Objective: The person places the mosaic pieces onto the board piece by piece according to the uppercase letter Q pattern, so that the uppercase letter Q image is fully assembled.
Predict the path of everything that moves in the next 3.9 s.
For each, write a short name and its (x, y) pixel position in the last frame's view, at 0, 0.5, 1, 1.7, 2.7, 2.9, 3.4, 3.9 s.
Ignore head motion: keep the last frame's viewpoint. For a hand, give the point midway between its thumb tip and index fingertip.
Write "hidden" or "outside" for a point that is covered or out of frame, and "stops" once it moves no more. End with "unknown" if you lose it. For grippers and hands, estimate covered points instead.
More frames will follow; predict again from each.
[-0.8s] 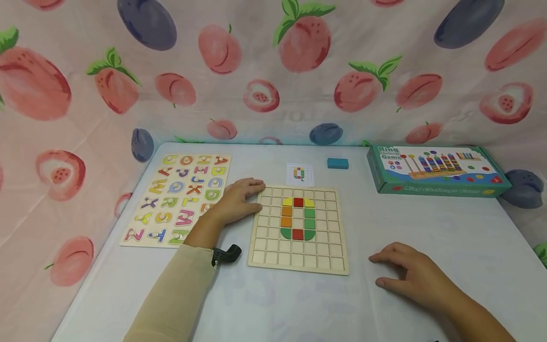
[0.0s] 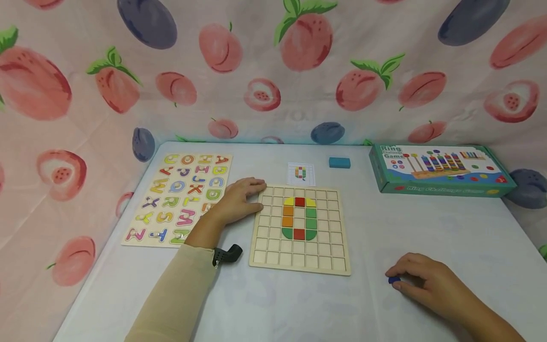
small blue mosaic piece: (394, 279) (391, 275) (390, 273) (382, 267) (316, 246) (312, 247) (310, 245) hidden
right hand: (389, 280) (386, 274) (385, 275) (379, 266) (316, 247) (311, 249) (308, 248) unknown

